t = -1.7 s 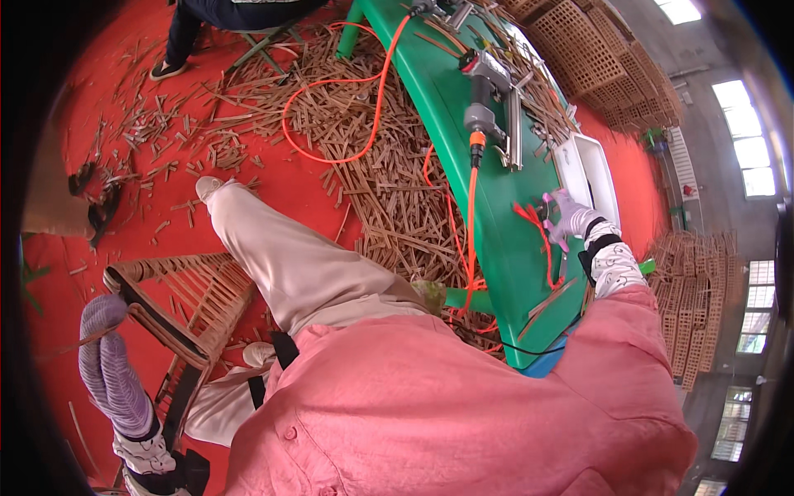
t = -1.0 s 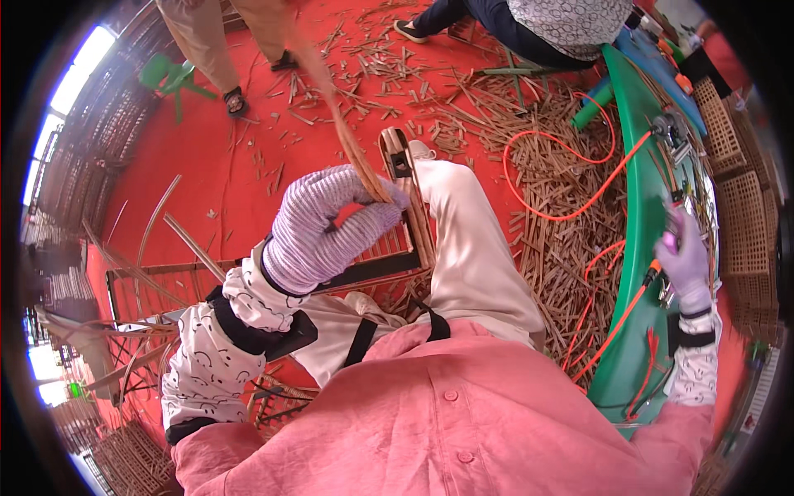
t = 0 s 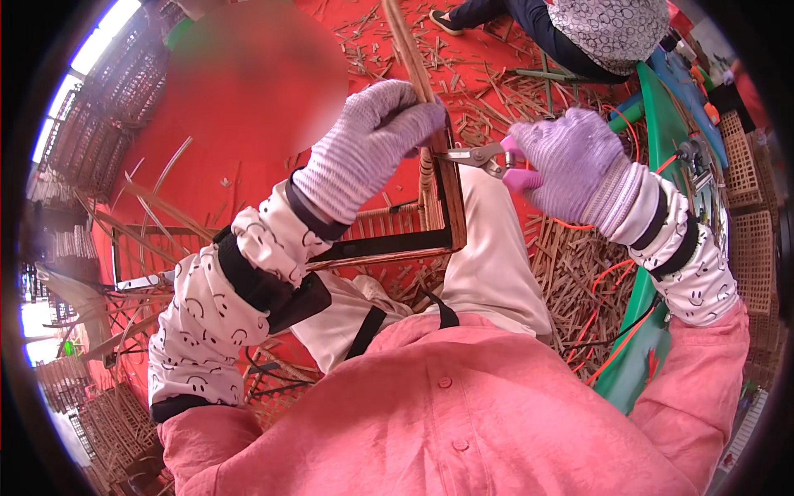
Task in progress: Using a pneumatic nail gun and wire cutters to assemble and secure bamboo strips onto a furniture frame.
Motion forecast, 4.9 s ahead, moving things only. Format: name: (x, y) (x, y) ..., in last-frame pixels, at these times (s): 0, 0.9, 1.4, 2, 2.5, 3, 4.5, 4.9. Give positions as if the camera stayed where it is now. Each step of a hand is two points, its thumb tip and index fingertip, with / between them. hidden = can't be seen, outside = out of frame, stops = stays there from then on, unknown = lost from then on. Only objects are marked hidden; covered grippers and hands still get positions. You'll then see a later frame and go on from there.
woven bamboo furniture frame: (397, 223) (401, 213) (428, 258) (434, 234) (444, 235) (446, 238) (435, 192) (440, 180)
gray pneumatic nail gun: (679, 258) (679, 258) (694, 259) (663, 271) (612, 282) (580, 286) (678, 298) (684, 288)
long brown bamboo strip: (416, 74) (397, 158) (437, 181) (454, 133) (470, 132) (468, 129) (415, 132) (415, 144)
left hand: (434, 114)/(433, 111) (413, 198)/(404, 195) (451, 227)/(439, 219) (462, 206)/(456, 189) (467, 205)/(463, 190) (465, 206)/(461, 192) (430, 226)/(427, 183) (429, 240)/(435, 216)
right hand: (516, 176)/(518, 142) (687, 299)/(698, 302) (685, 240)/(688, 244) (668, 355)/(661, 262) (615, 370)/(612, 275) (574, 387)/(595, 300) (674, 280)/(689, 285) (619, 203)/(632, 183)

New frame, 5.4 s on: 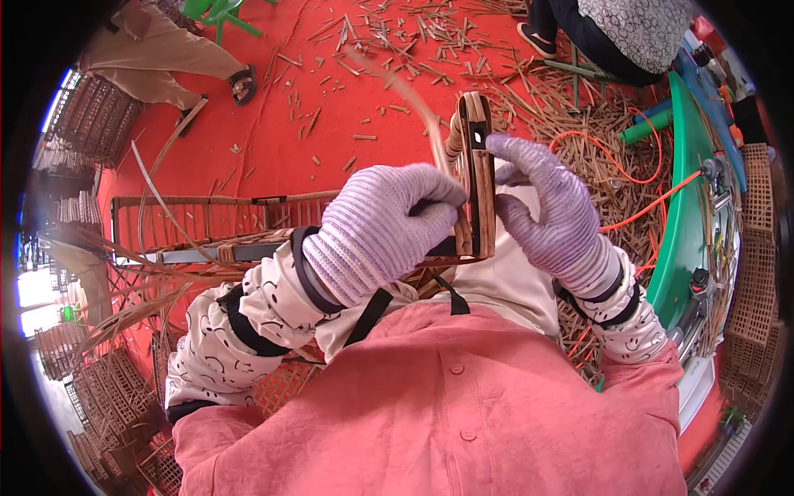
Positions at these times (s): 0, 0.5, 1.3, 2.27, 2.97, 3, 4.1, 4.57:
woven bamboo furniture frame: (471, 205) (467, 180) (468, 133) (469, 127) (494, 176) (498, 184) (506, 172) (489, 159)
long brown bamboo strip: (434, 143) (455, 173) (487, 110) (477, 119) hidden hidden hidden (496, 149)
left hand: (446, 212)/(453, 203) (455, 242)/(452, 208) (492, 88)/(470, 45) (469, 41)/(464, 39) (501, 142)/(486, 123) (504, 151)/(486, 130) (494, 139)/(477, 127) (469, 189)/(480, 129)
right hand: (508, 195)/(495, 141) (456, 243)/(473, 176) (495, 165)/(501, 118) (497, 53)/(479, 36) (538, 180)/(507, 121) (539, 194)/(509, 127) (535, 191)/(523, 135) (549, 137)/(550, 129)

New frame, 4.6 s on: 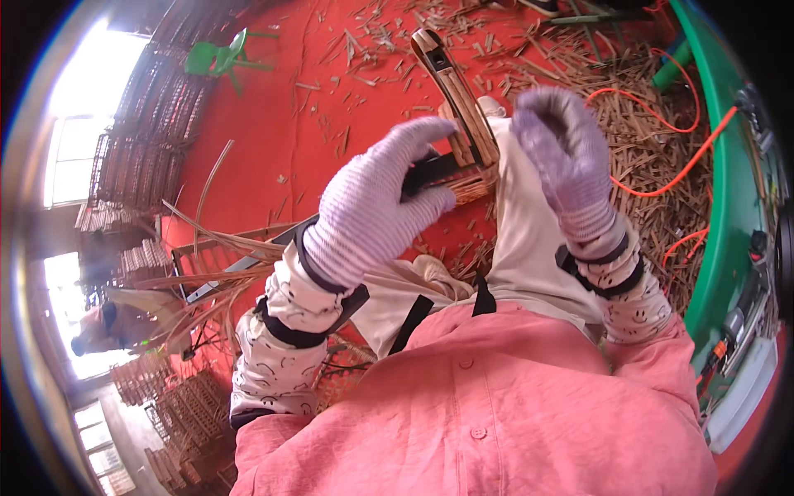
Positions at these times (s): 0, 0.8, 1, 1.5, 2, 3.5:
woven bamboo furniture frame: (457, 161) (421, 199) (421, 208) (427, 205) (408, 226) (478, 154)
long brown bamboo strip: (462, 149) (463, 152) (463, 144) (453, 140) (468, 182) (486, 170)
left hand: (442, 199)/(437, 133) (438, 179)/(462, 130) (440, 174)/(462, 127) (442, 167)/(455, 126) (458, 195)/(473, 156) (488, 195)/(476, 150)
right hand: (516, 116)/(522, 104) (482, 211)/(477, 179) (473, 188)/(462, 166) (501, 189)/(478, 179) (453, 218)/(451, 203) (512, 21)/(503, 49)

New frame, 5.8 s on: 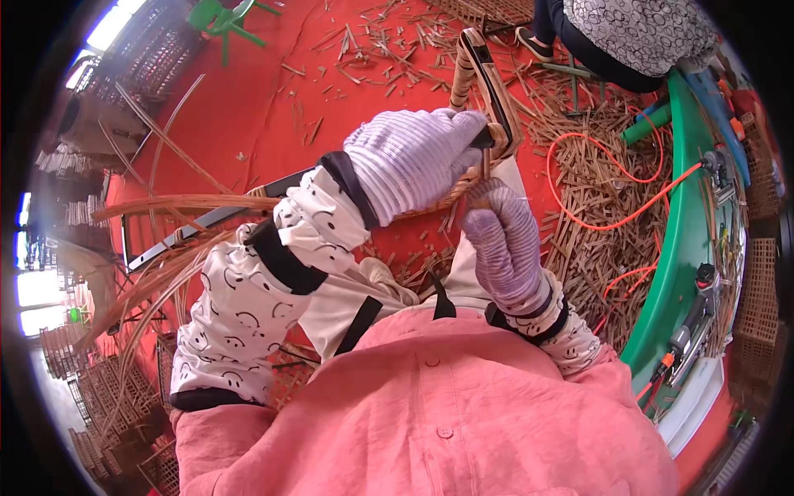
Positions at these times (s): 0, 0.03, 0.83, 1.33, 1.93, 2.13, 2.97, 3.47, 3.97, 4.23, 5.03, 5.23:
woven bamboo furniture frame: (453, 188) (452, 190) (494, 111) (489, 115) (331, 188) (331, 200) (456, 202) (417, 209) (416, 225) (421, 218) (461, 172) (500, 206)
gray pneumatic nail gun: (695, 316) (695, 316) (695, 316) (695, 316) (695, 316) (695, 316) (695, 316) (695, 316) (695, 316) (695, 316) (687, 308) (699, 334)
long brown bamboo strip: (486, 167) (485, 169) (476, 215) (486, 191) (521, 120) (498, 111) (506, 165) (485, 168) (478, 277) (506, 105) (484, 117) (481, 119)
left hand: (472, 157)/(470, 128) (475, 156)/(471, 129) (494, 150)/(484, 128) (486, 173)/(477, 143) (489, 167)/(485, 124) (483, 183)/(491, 141) (463, 165)/(479, 131) (456, 184)/(468, 166) (460, 192)/(464, 172) (498, 182)/(477, 185) (433, 206)/(457, 175) (465, 209)/(499, 188)
right hand: (466, 215)/(470, 220) (470, 215)/(471, 220) (456, 245)/(467, 231) (471, 227)/(474, 232) (482, 16)/(481, 62) (447, 23)/(453, 60) (519, 21)/(527, 31) (467, 198)/(462, 195) (470, 196)/(461, 243) (588, 63)/(534, 91) (688, 310)/(717, 299) (695, 326)/(700, 325)

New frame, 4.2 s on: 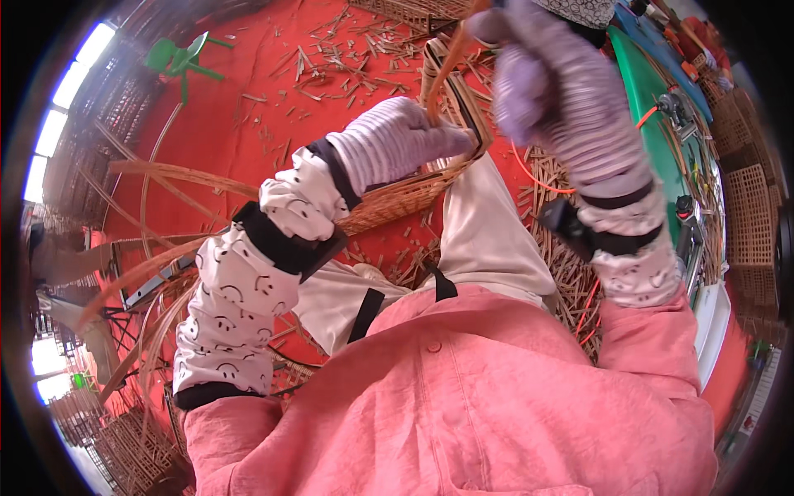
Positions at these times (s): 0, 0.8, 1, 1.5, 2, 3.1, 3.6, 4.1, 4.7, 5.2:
woven bamboo furniture frame: (397, 192) (387, 167) (468, 185) (477, 177) (484, 181) (448, 161) (411, 185) (419, 173) stops
pink-handled wire cutters: hidden (652, 378) (652, 378) (652, 378) (652, 378) (652, 378) (652, 378) (659, 363) (687, 211) (495, 146)
gray pneumatic nail gun: (686, 236) (675, 235) (692, 259) (675, 157) (603, 174) (644, 176) (686, 237) (680, 244) stops
long brown bamboo strip: (449, 68) (435, 90) (433, 94) (454, 62) (451, 62) (439, 82) (381, 217) (423, 237) (420, 57) (422, 86)
left hand: (460, 143)/(442, 153) (405, 179)/(421, 147) (436, 176)/(461, 148) (471, 154)/(463, 154) (481, 140)/(479, 154) (460, 134)/(444, 144) (420, 158)/(438, 138) (407, 184)/(437, 133) (435, 112)/(439, 109) (435, 118)/(446, 113)
right hand: (507, 15)/(470, 51) (677, 239)/(702, 221) (688, 254)/(692, 252) (709, 187)/(696, 173) (655, 268)/(631, 196) (671, 206)/(665, 209) (694, 226)/(687, 238) (654, 368)/(667, 362) (679, 222)/(683, 182) (520, 146)/(492, 108)

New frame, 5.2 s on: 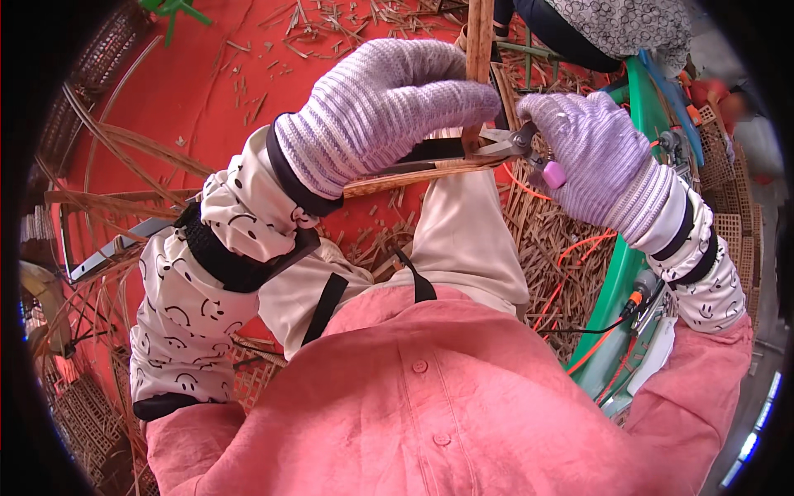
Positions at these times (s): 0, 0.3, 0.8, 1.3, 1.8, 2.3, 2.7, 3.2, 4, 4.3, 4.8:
woven bamboo furniture frame: (416, 167) (416, 167) (416, 167) (416, 167) (413, 147) (335, 220) (310, 197) (304, 166) (281, 202) (277, 209) (267, 217)
pink-handled wire cutters: (527, 151) (522, 139) (589, 132) (629, 120) (643, 360) (624, 357) (624, 357) hidden hidden hidden hidden
gray pneumatic nail gun: (651, 291) (651, 291) (651, 291) (651, 291) (651, 291) (660, 265) (654, 265) (670, 194) (439, 202) (380, 226) (367, 232)
long brown bamboo strip: (479, 62) (473, 45) (477, 72) (479, 100) hidden hidden hidden hidden hidden hidden hidden
left hand: (483, 103)/(490, 101) (481, 95)/(487, 93) (478, 113)/(476, 115) (465, 128)/(470, 130) (351, 129)/(366, 134) (355, 295)/(361, 290) (377, 281)/(375, 273) (367, 224)/(375, 224) (367, 236)/(376, 234) (363, 239)/(376, 238) (347, 251)/(357, 235)
right hand: (545, 156)/(530, 108) (533, 155)/(530, 112) (544, 187)/(560, 125) (573, 149)/(595, 116) (637, 333)/(642, 337) (647, 254)/(660, 263) (643, 251)/(653, 258) (687, 230)/(679, 209) (542, 252)/(535, 240) (504, 247)/(502, 237) (494, 258)/(482, 234)

